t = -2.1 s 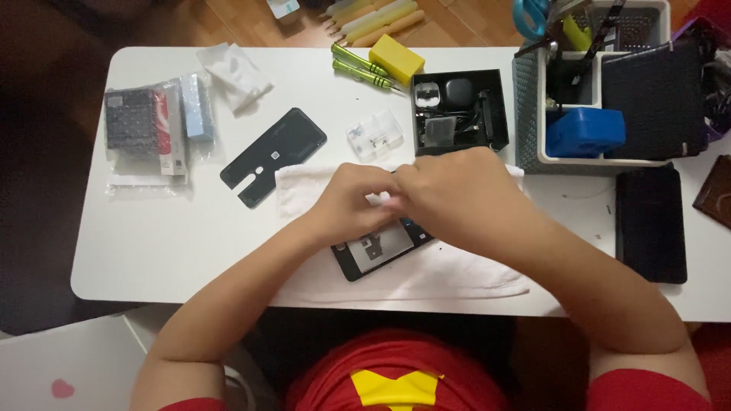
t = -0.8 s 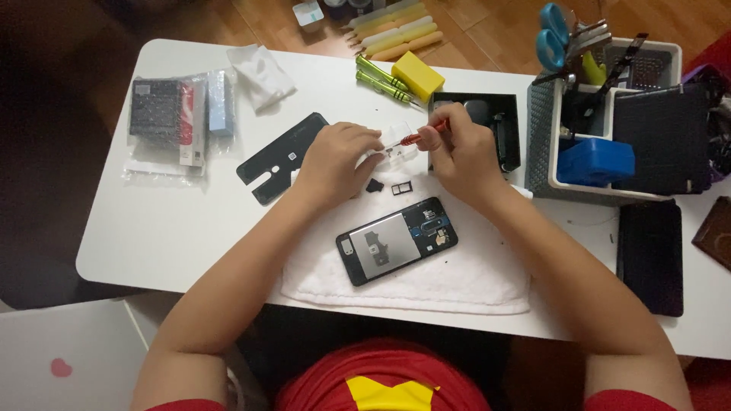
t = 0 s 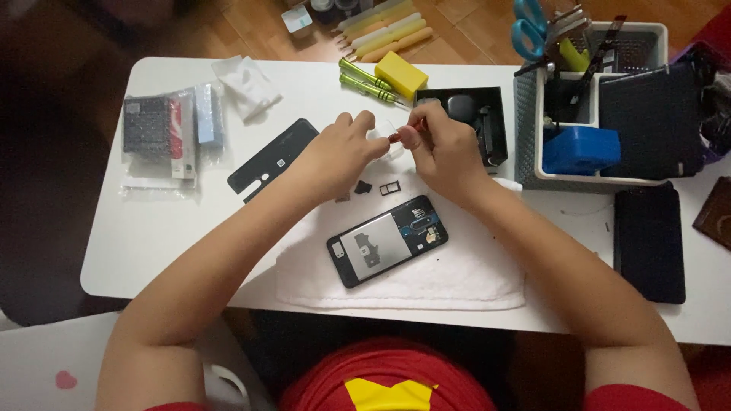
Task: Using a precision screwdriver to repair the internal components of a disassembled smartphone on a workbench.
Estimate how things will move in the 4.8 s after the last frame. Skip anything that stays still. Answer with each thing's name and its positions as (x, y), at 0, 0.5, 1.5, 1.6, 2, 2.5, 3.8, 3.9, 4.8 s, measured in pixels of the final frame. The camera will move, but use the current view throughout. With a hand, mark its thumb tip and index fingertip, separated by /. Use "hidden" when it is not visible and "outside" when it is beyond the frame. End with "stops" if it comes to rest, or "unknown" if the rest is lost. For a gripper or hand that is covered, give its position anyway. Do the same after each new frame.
red precision screwdriver: (407, 132) (408, 133) (477, 170) (490, 180) (480, 200) (453, 217) (459, 211) stops
left hand: (346, 172)/(377, 149) (350, 160)/(375, 149) (406, 230)/(399, 223) (408, 235)/(399, 230) (415, 244)/(417, 241) (408, 248)/(408, 242) (413, 260)/(403, 244) stops
right hand: (400, 127)/(411, 125) (401, 127)/(411, 127) (488, 157)/(489, 160) (503, 168)/(504, 170) (487, 180)/(483, 186) (455, 199)/(458, 209) (462, 195)/(466, 202) stops

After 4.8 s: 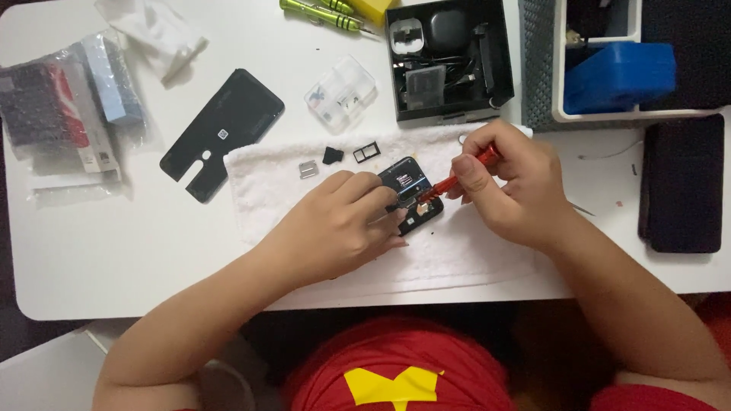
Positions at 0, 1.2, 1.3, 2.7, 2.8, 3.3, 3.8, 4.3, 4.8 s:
left hand: (402, 240)/(391, 221) (402, 238)/(393, 214) (400, 232)/(388, 212) (395, 236)/(392, 219) (395, 235)/(392, 219) (395, 235)/(394, 218) (397, 234)/(396, 217) (396, 233)/(396, 216) (400, 234)/(403, 207)

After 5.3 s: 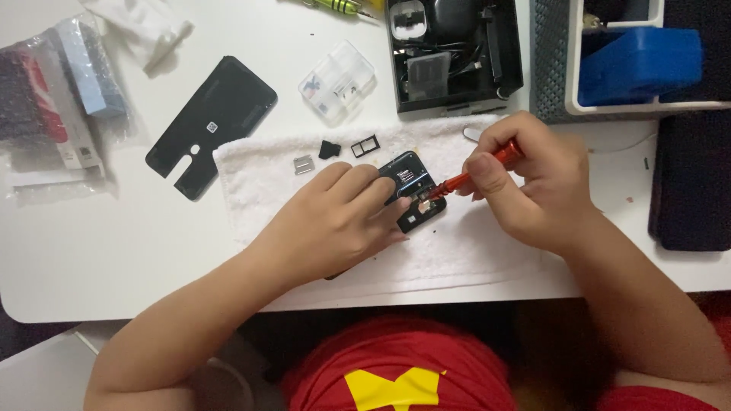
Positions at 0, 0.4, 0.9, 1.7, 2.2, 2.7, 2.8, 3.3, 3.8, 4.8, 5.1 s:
red precision screwdriver: (467, 177) (469, 178) (463, 178) (472, 175) (466, 176) (461, 178) (460, 179) hidden hidden hidden (408, 179)
left hand: (407, 227)/(395, 203) (404, 232)/(402, 206) (406, 230)/(399, 211) (405, 230)/(406, 206) (404, 220)/(398, 210) (406, 222)/(385, 215) (403, 222)/(388, 212) (425, 228)/(421, 212) (417, 202)/(407, 214) (414, 215)/(412, 225) (413, 213)/(411, 216)
right hand: (471, 160)/(481, 161) (470, 161)/(480, 162) (461, 163)/(469, 165) (471, 157)/(480, 161) (468, 158)/(476, 162) (464, 164)/(471, 165) (461, 166)/(468, 167) (376, 234)/(460, 225) (399, 203)/(460, 216) (389, 212)/(449, 221) (396, 191)/(406, 187)

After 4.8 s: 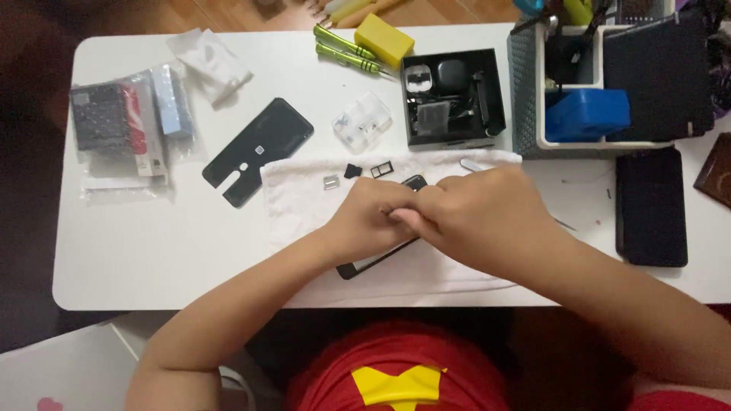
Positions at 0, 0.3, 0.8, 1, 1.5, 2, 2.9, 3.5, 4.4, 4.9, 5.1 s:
red precision screwdriver: hidden (421, 185) (439, 134) (434, 141) (430, 150) (429, 151) (429, 150) (436, 143) (433, 144) (418, 153) (418, 151)
left hand: (424, 216)/(422, 223) (424, 212)/(423, 214) (353, 143)/(372, 134) (356, 140)/(368, 126) (360, 145)/(368, 129) (364, 142)/(366, 133) (361, 147)/(364, 136) (361, 148)/(361, 138) (359, 134)/(367, 133) (352, 164)/(366, 147) (367, 149)/(370, 146)
right hand: (404, 213)/(452, 222) (411, 195)/(419, 191) (440, 124)/(437, 128) (428, 132)/(428, 130) (420, 141)/(419, 142) (420, 146)/(419, 144) (424, 144)/(424, 146) (428, 135)/(428, 143) (423, 141)/(423, 138) (410, 157)/(410, 147) (411, 157)/(411, 146)

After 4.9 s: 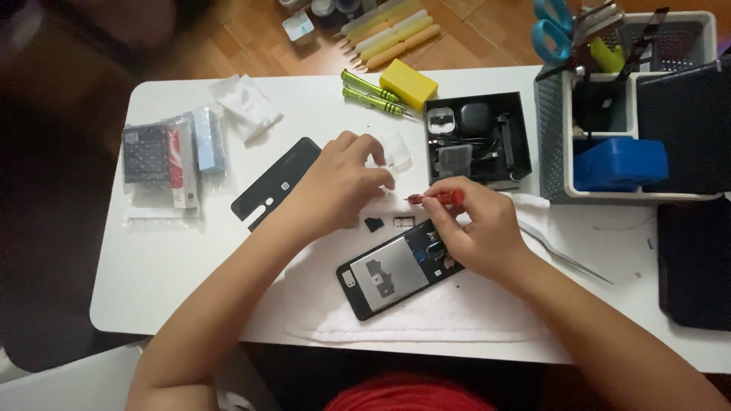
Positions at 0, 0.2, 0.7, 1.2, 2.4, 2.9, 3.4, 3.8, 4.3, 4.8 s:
red precision screwdriver: (436, 199) (436, 196) (489, 164) (547, 230) (540, 256) (537, 253) (529, 250) (516, 260) (513, 258) (526, 252)
left hand: (370, 205)/(384, 190) (386, 191)/(388, 189) (395, 189)/(395, 192) (429, 225)/(438, 232) (461, 245)/(453, 243) (458, 246)/(449, 236) (445, 245)/(450, 246) (441, 267)/(448, 258) (442, 270)/(448, 258) (444, 273)/(453, 258)
right hand: (428, 202)/(428, 193) (429, 202)/(429, 191) (481, 164)/(478, 158) (550, 222)/(551, 221) (550, 244)/(538, 249) (544, 240)/(533, 244) (528, 243)/(524, 243) (514, 246)/(512, 250) (507, 248)/(507, 250) (531, 242)/(529, 242)

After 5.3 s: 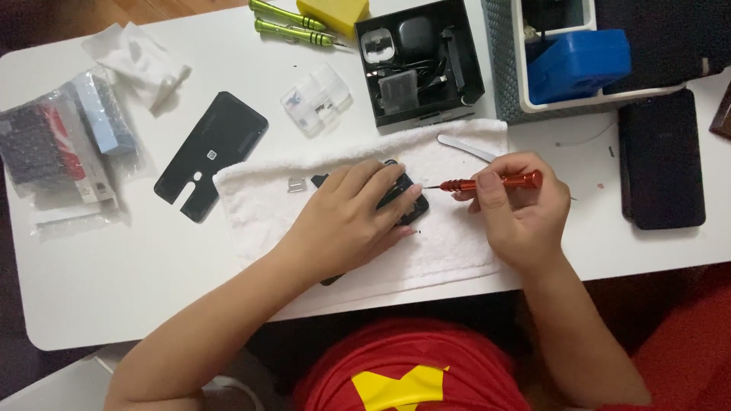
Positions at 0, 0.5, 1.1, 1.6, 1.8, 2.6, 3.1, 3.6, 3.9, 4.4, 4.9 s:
red precision screwdriver: (484, 184) (482, 185) (477, 189) (467, 202) (462, 209) stops
left hand: (411, 227)/(415, 193) (407, 225)/(409, 198) (410, 224)/(415, 191) (386, 207)/(415, 187) (384, 208)/(415, 189) (388, 206)/(416, 186) (386, 199)/(410, 184) (397, 213)/(417, 199) (397, 213)/(416, 196) (391, 209)/(404, 199) (403, 202)/(413, 186)
right hand: (489, 173)/(489, 174) (481, 177)/(482, 179) (476, 181)/(479, 180) (460, 197)/(467, 193) (452, 202)/(458, 199) (462, 204)/(469, 202) (462, 204)/(471, 201) (462, 204)/(472, 197) (461, 203)/(472, 198) (457, 202)/(466, 199) (452, 208)/(464, 196)

